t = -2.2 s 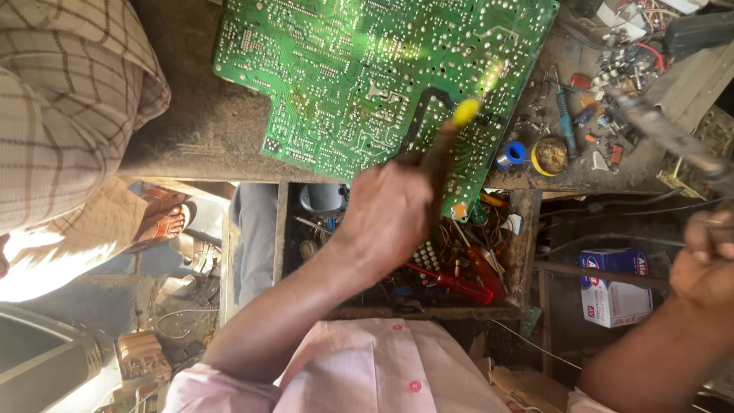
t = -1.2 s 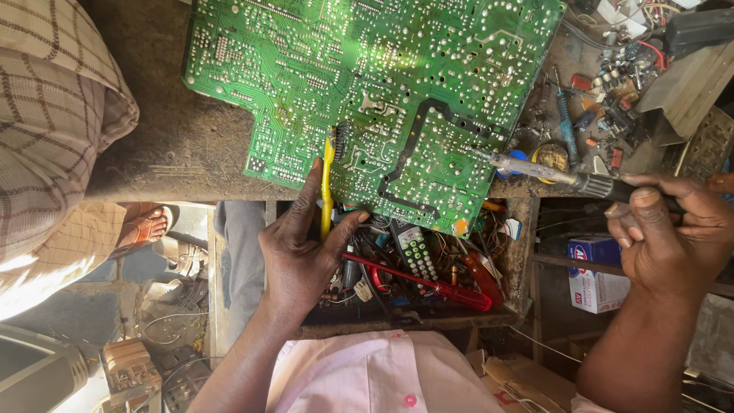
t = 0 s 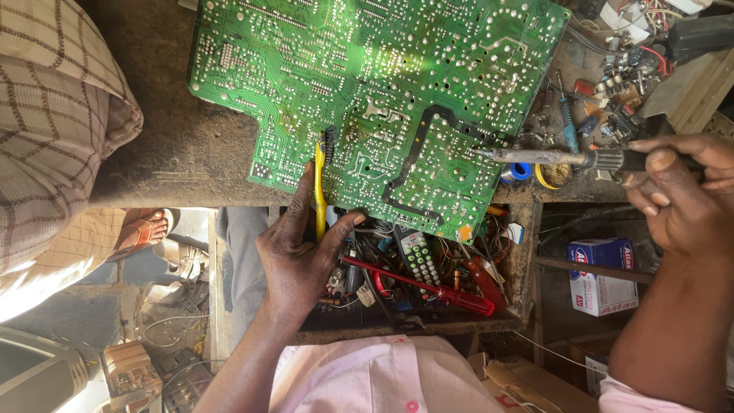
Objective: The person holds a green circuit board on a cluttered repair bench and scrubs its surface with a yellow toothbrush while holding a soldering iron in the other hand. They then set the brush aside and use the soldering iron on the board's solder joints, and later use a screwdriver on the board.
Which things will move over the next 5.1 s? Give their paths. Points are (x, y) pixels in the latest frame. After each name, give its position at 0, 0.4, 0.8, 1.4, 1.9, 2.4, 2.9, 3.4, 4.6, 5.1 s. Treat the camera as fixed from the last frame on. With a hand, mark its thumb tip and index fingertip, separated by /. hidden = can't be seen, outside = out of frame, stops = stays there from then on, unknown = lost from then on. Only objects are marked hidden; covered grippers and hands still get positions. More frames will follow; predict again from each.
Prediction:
yellow toothbrush: (320, 189) (319, 189) (318, 188) (324, 188) (382, 182) (443, 152) (459, 153) (486, 193) (332, 213) (348, 205)
soldering iron: (603, 159) (596, 140) (590, 106) (593, 106) (596, 118) (597, 132) (590, 147) hidden (603, 150) (601, 116)
left hand: (361, 218)/(308, 162) (360, 219)/(307, 163) (359, 216)/(306, 162) (359, 218)/(306, 162) (393, 215)/(369, 163) (437, 195)/(431, 147) (423, 221)/(447, 148) (464, 226)/(478, 204) (372, 244)/(316, 186) (383, 228)/(329, 175)
right hand: (659, 156)/(647, 160) (649, 125)/(636, 121) (613, 75)/(596, 70) (617, 81)/(597, 72) (630, 105)/(620, 96) (630, 122)/(627, 108) (621, 140)/(617, 130) outside (659, 141)/(645, 139) (635, 91)/(624, 86)

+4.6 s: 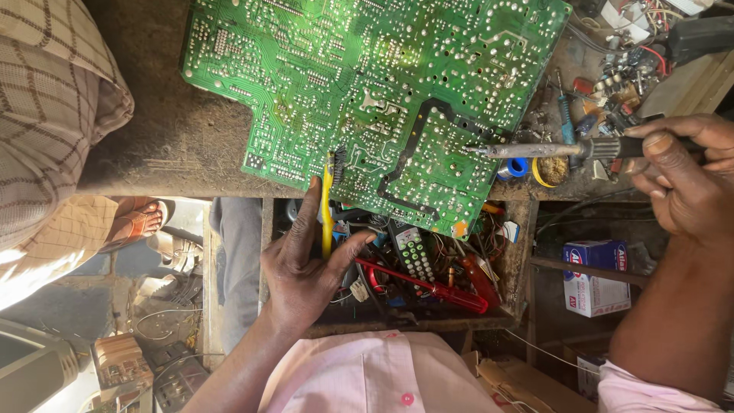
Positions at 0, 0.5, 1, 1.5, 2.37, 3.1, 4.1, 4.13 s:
yellow toothbrush: (327, 206) (343, 198) (341, 192) (351, 186) (453, 141) (477, 178) (327, 198) (326, 198)
soldering iron: (600, 148) (599, 114) (598, 123) (595, 144) (586, 164) (730, 127) (592, 189) (592, 189)
left hand: (366, 238)/(311, 178) (378, 222)/(323, 168) (377, 220)/(322, 163) (361, 220)/(335, 169) (418, 221)/(434, 146) (419, 223)/(423, 208) (363, 231)/(323, 182) (362, 231)/(323, 182)
right hand: (656, 140)/(642, 138) (633, 88)/(622, 83) (620, 106)/(612, 95) (625, 136)/(627, 128) (612, 163)/(614, 151) outside (641, 192)/(634, 192) (641, 192)/(634, 192)

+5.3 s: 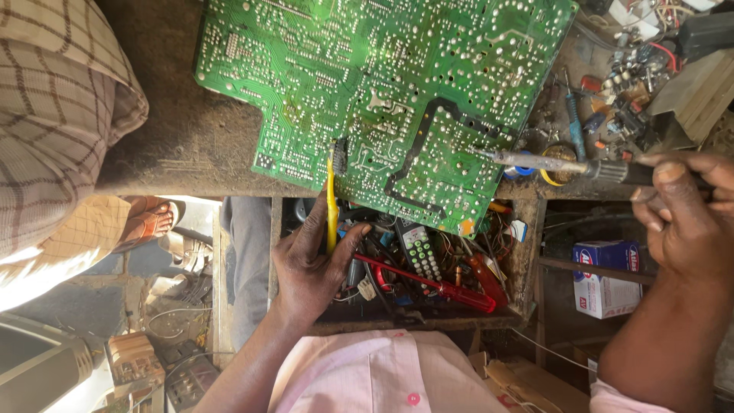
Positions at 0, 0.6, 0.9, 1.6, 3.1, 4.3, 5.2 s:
yellow toothbrush: (331, 202) (332, 202) (333, 201) (335, 197) (361, 185) (464, 141) (343, 229)
soldering iron: (606, 170) (616, 157) (613, 156) (606, 139) (614, 158) (713, 223) (696, 224)
left hand: (363, 230)/(326, 182) (362, 230)/(328, 182) (363, 228)/(327, 180) (370, 224)/(329, 178) (378, 220)/(346, 174) (421, 231)/(451, 176) (339, 263)/(335, 229)
right hand: (668, 166)/(655, 171) (682, 147)/(667, 151) (680, 143)/(664, 149) (664, 118)/(652, 119) (639, 130)/(636, 124) outside/(724, 221) (723, 249)/(701, 247)

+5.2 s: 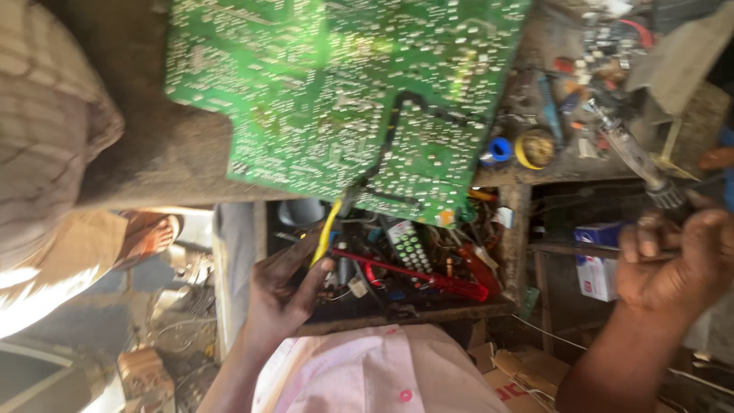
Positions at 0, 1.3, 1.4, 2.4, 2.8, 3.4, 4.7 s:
yellow toothbrush: (328, 227) (326, 255) (327, 255) (311, 247) (314, 241) (315, 240) (322, 236)
soldering iron: (665, 195) (641, 153) (639, 154) (643, 140) stops
green-handled screwdriver: hidden hidden hidden (726, 241) (710, 189) (657, 186) (610, 183)
left hand: (326, 262)/(320, 228) (316, 273)/(318, 244) (318, 272)/(318, 243) (307, 270)/(301, 243) (309, 267)/(304, 238) (311, 266)/(306, 237) (316, 266)/(311, 235)
right hand: (705, 220)/(684, 220) (639, 172)/(660, 159) (628, 190)/(646, 175) (653, 241)/(657, 232) (584, 168)/(616, 165) (558, 157)/(583, 159) (500, 162)/(528, 163)

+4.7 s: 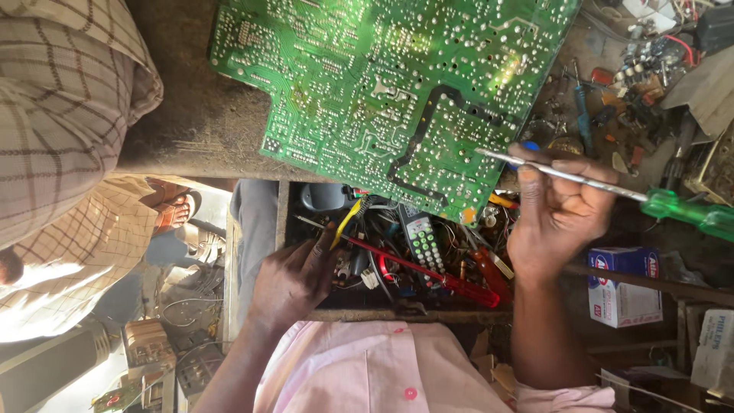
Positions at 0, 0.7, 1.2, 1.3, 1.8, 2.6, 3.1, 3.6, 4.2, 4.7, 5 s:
yellow toothbrush: (343, 225) (345, 223) (344, 224) (345, 225) (344, 225) (344, 224) (345, 225) (345, 224) (347, 218) (340, 222) (318, 246)
green-handled screwdriver: (642, 198) (620, 207) (616, 197) (616, 199) (618, 204) (605, 234) (597, 242) (595, 244) (480, 275) (417, 286) (417, 286)
left hand: (334, 254)/(332, 222) (336, 252)/(331, 220) (336, 254)/(332, 221) (336, 252)/(331, 221) (335, 252)/(332, 221) (336, 252)/(332, 222) (336, 254)/(332, 221) (336, 253)/(333, 222) (335, 252)/(333, 220) (348, 247)/(334, 217) (404, 227)/(369, 182)
right hand: (529, 168)/(558, 171) (510, 174)/(544, 169) (512, 169)/(541, 171) (514, 169)/(539, 172) (520, 172)/(545, 177) (517, 185)/(544, 190) (512, 192)/(540, 195) (514, 191)/(541, 194) (504, 308)/(499, 300) (479, 236)/(482, 218) (463, 199)/(457, 210)

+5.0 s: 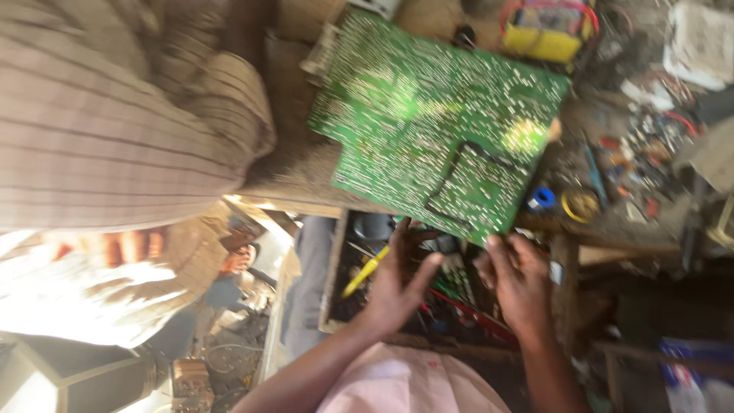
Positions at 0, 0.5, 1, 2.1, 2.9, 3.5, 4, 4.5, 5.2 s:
green circuit board: (442, 128) (439, 127) (436, 147) (438, 134) (431, 144) (433, 141) (433, 144) (425, 146) (429, 141)
left hand: (438, 258)/(410, 220) (409, 219)/(399, 205) (402, 237)/(409, 229) (461, 274)/(458, 261) (467, 312)/(465, 252) (466, 307)/(462, 244) (466, 307)/(459, 245) (461, 308)/(454, 248) (466, 304)/(457, 241)
right hand: (493, 242)/(488, 252) (474, 246)/(467, 255) (459, 264)/(451, 269) (459, 270)/(446, 275) (644, 243)/(636, 228) (581, 173)/(579, 158) (598, 223)/(594, 209) (542, 308)/(547, 227) (647, 214)/(626, 147)

